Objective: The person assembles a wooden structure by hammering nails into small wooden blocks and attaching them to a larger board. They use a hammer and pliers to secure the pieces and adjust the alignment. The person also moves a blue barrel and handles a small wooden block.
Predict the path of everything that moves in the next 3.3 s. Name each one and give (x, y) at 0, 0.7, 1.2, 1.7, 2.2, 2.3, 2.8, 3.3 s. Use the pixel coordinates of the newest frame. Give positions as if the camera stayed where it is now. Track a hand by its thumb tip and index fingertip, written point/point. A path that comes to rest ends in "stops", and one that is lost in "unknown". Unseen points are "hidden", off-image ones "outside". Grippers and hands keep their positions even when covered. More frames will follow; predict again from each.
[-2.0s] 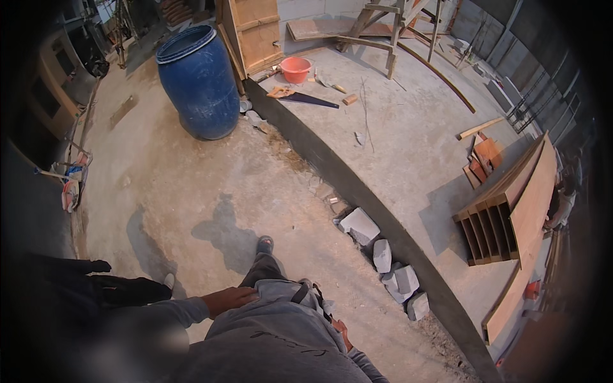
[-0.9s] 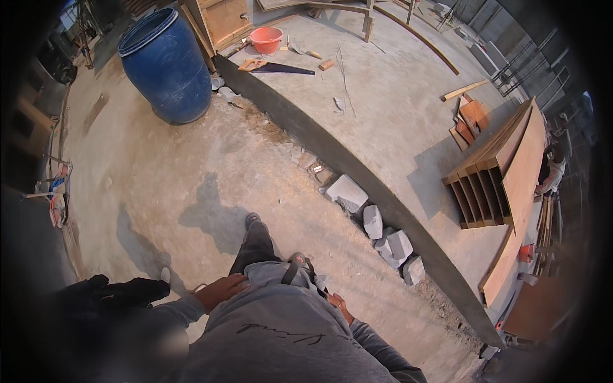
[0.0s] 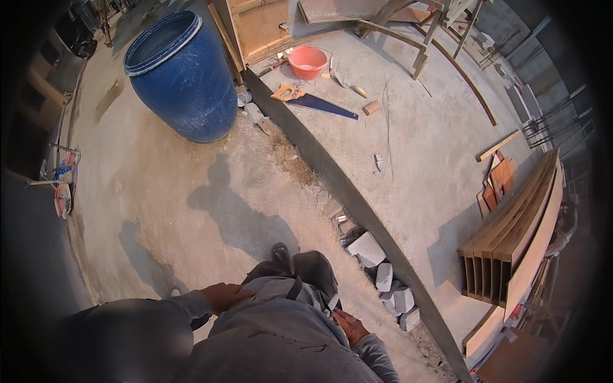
orange plastic bucket: (307, 62) (307, 62) (307, 62) (307, 62) (324, 64) (339, 61) (374, 69) (374, 69)
red-handled claw hammer: (271, 67) (271, 67) (271, 67) (271, 67) (271, 67) (274, 65) (299, 72) (306, 73)
left hand: (234, 308)/(253, 292) (241, 222)/(239, 227) (212, 143)/(210, 149) (254, 109)/(255, 111) (262, 87)/(258, 79) (266, 80)/(263, 71) (292, 84)/(289, 78) (287, 73)/(283, 66)
right hand: (334, 333)/(332, 313) (337, 241)/(337, 243) (294, 157)/(296, 166) (334, 77)/(339, 89) (337, 74)/(338, 73) (350, 72)/(352, 71) (350, 80)/(350, 83) (320, 84)/(319, 86)

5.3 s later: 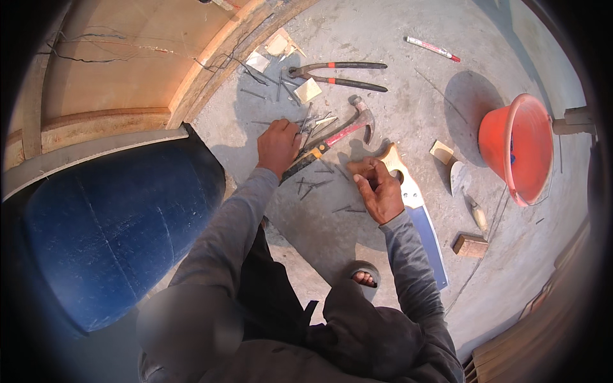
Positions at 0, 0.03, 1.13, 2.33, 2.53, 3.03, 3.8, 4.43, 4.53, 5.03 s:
red-handled claw hammer: (332, 140) (332, 140) (331, 111) (281, 68) (300, 84) (307, 93) (297, 53) (288, 28) (284, 18) (271, 23)
left hand: (299, 138)/(295, 133) (297, 137)/(294, 133) outside outside outside (259, 4)/(265, 5) outside outside stops
right hand: (360, 178)/(366, 160) (351, 174)/(357, 154) (332, 146)/(335, 117) (258, 81)/(269, 69) (278, 104)/(290, 90) (283, 114)/(294, 101) (276, 81)/(285, 64) (270, 43)/(281, 30) (271, 39)/(280, 30) (265, 42)/(275, 32)

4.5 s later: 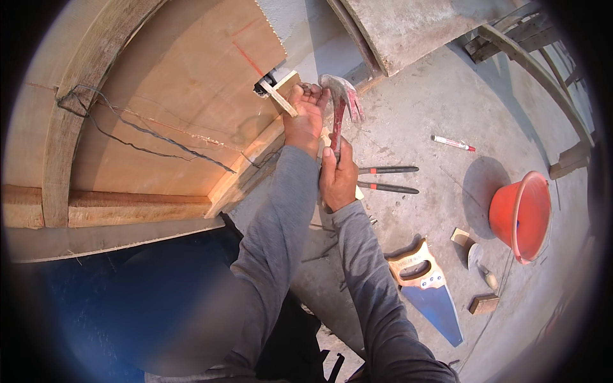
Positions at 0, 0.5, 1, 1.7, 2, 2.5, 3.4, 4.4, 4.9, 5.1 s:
red-handled claw hammer: (338, 124) (326, 128) (361, 168) (360, 159) (366, 178) (362, 151) (358, 155) (420, 178) (417, 179) (413, 178)
left hand: (299, 84)/(303, 88) (296, 83)/(302, 85) (274, 131)/(277, 127) (272, 131)/(276, 127) (270, 131)/(275, 126) (271, 132)/(275, 129) (272, 131)/(278, 124) (269, 179)/(256, 173) (345, 222)/(338, 218) (345, 219)/(337, 217)
right hand: (330, 150)/(335, 137) (323, 152)/(330, 139) (318, 170)/(327, 154) (334, 168)/(345, 153) (327, 169)/(332, 161) (315, 155)/(321, 148) (354, 174)/(362, 168) (436, 201)/(433, 181) (436, 205)/(431, 182) (434, 205)/(428, 182)

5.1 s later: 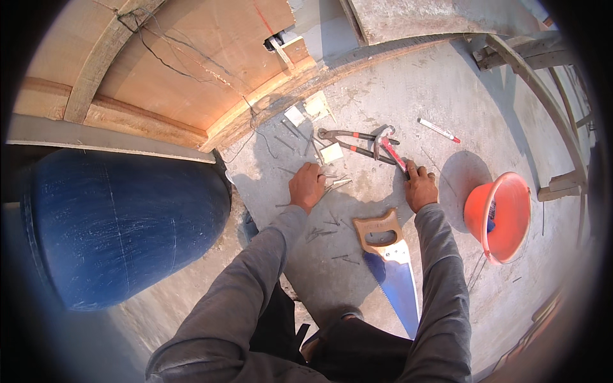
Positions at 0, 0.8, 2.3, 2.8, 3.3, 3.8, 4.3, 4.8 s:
red-handled claw hammer: (394, 153) (395, 157) (375, 103) (335, 43) (310, 36) (388, 83) (339, 40) (337, 63)
steel nail: (324, 176) outside outside (275, 1) outside stops
left hand: (322, 176)/(316, 172) (270, 3)/outside (272, 11)/(278, 0) (271, 14)/(277, 3) (268, 2)/outside (265, 6)/outside (263, 7)/outside (265, 12)/(267, 2)
right hand: (410, 183)/(408, 160) (409, 186)/(413, 173) (309, 83)/(319, 68) (318, 74)/(327, 68) (314, 66)/(321, 62) (318, 65)/(324, 61) (323, 61)/(329, 60) (339, 92)/(347, 91)

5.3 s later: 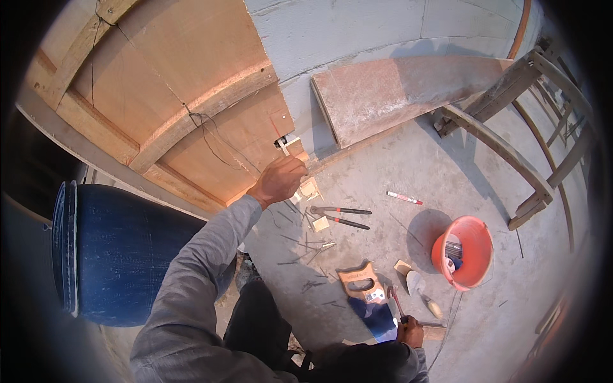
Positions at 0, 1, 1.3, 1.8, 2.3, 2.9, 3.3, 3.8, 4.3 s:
red-handled claw hammer: (397, 304) (405, 303) (409, 305) (411, 305) (406, 301) (428, 244) (298, 42) (280, 26) (309, 11)
steel nail: hidden hidden hidden hidden (211, 16) (234, 13) (240, 14) (244, 17) (248, 13)
left hand: (295, 171)/(301, 166) (247, 34)/(236, 3) (317, 219)/(320, 216) (309, 244)/(311, 241) (222, 24)/(221, 22) (237, 18)/(236, 16) (243, 19)/(239, 18) (245, 21)/(242, 19) (248, 21)/(245, 16)
right hand: (398, 323)/(405, 317) (407, 321)/(412, 319) (411, 320)/(417, 319) (413, 321)/(419, 319) (407, 315)/(412, 314) (422, 274)/(426, 267) (310, 94)/(317, 58) (300, 65)/(304, 33) (306, 62)/(309, 32)

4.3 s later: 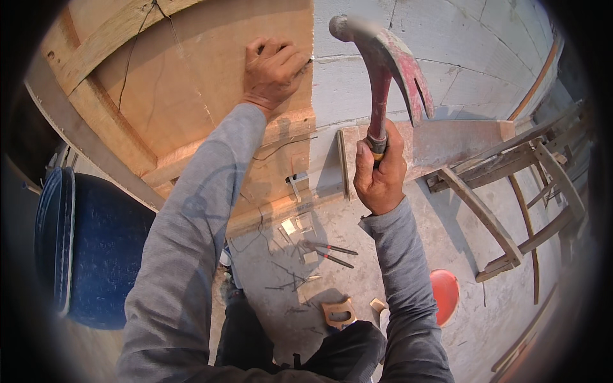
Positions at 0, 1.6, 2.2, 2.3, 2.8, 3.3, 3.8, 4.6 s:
red-handled claw hammer: (379, 96) (344, 107) (378, 288) (380, 289) (418, 334) (409, 351) (400, 327) (363, 314)
steel nail: hidden hidden hidden hidden hidden (289, 275) (285, 295) hidden
left hand: (305, 65)/(305, 60) (278, 60)/(286, 56) outside outside (300, 258)/(299, 255) (293, 279)/(287, 278) (280, 300)/(287, 296) unknown
right hand: (360, 144)/(374, 118) (347, 140)/(356, 133) (350, 316)/(356, 313) (356, 315)/(359, 313) (403, 341)/(396, 342) (390, 366)/(386, 362) (381, 343)/(377, 345) (337, 332)/(339, 335)

